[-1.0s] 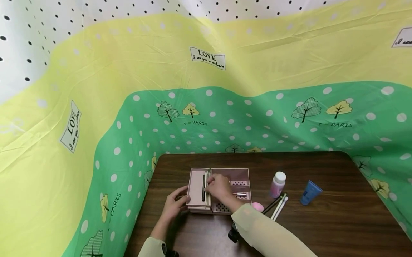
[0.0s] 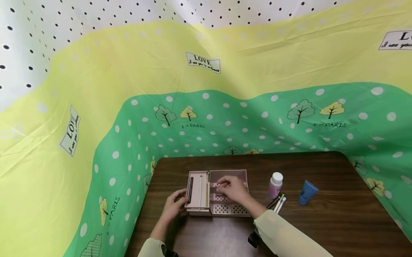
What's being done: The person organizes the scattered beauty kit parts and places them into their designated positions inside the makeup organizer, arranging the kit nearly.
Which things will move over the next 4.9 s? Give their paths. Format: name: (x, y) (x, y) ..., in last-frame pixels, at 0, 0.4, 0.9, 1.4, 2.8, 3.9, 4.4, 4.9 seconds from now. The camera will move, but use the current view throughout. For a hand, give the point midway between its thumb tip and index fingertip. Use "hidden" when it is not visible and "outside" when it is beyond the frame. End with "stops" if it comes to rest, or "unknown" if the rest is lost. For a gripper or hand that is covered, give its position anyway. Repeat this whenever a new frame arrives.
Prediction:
white makeup brush with bluish tip: (281, 205) (281, 205) (281, 205) (281, 205) (281, 205) (274, 209) (273, 212) (272, 217)
right hand: (223, 188) (233, 189) (248, 191) (260, 194) (283, 209) (288, 211) stops

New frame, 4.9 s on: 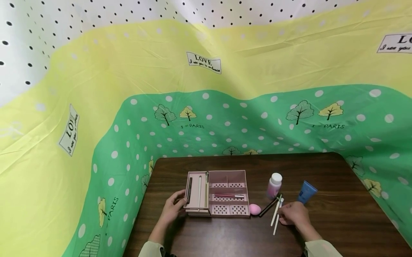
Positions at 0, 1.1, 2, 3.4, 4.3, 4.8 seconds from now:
white makeup brush with bluish tip: (278, 216) (277, 219) (272, 212) (246, 193) (232, 186) (220, 183)
right hand: (288, 214) (287, 214) (281, 206) (255, 188) (239, 182) (228, 179)

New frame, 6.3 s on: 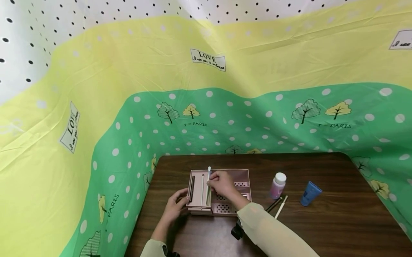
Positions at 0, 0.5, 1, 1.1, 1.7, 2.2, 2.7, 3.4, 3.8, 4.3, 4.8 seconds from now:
right hand: (214, 183) (214, 183) (216, 184) (216, 184) (225, 184) (236, 186) (246, 188) (261, 192) (267, 196) (276, 203) (283, 209)

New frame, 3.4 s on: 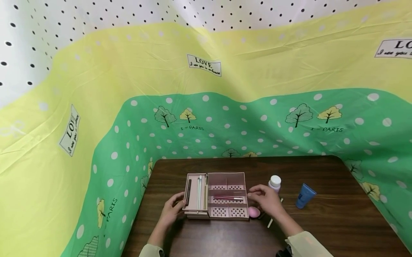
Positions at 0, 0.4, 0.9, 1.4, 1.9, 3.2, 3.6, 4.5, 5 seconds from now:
cream slim makeup brush: (272, 221) (272, 221) (272, 221) (272, 208) (273, 209) (272, 212) (275, 211) (274, 212) (269, 213)
right hand: (256, 194) (263, 199) (272, 205) (279, 211) (284, 214) (285, 214) (287, 211) (287, 208) (284, 207)

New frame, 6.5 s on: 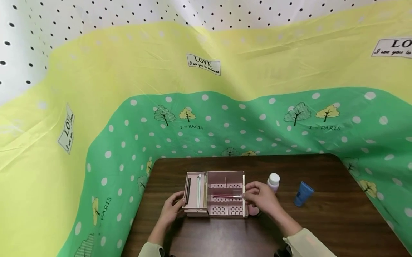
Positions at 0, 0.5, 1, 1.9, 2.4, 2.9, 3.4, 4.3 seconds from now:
cream slim makeup brush: (243, 196) (230, 190) (219, 185) (207, 186) (204, 186) (203, 187) (202, 189) (202, 190)
right hand: (251, 193) (238, 187) (226, 183) (214, 184) (211, 182) (209, 186) (210, 187) (215, 186)

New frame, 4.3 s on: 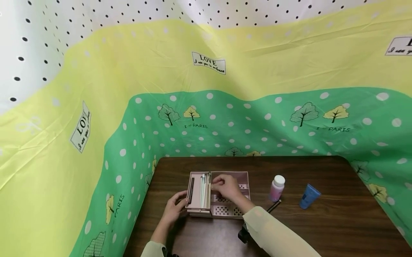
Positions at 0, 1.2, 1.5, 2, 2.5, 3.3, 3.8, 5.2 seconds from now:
black makeup pencil: (274, 206) (274, 206) (274, 206) (274, 206) (274, 206) (274, 206) (263, 214) (270, 207)
right hand: (219, 186) (235, 186) (241, 189) (251, 192) (261, 198) (271, 207) (276, 210) (280, 214)

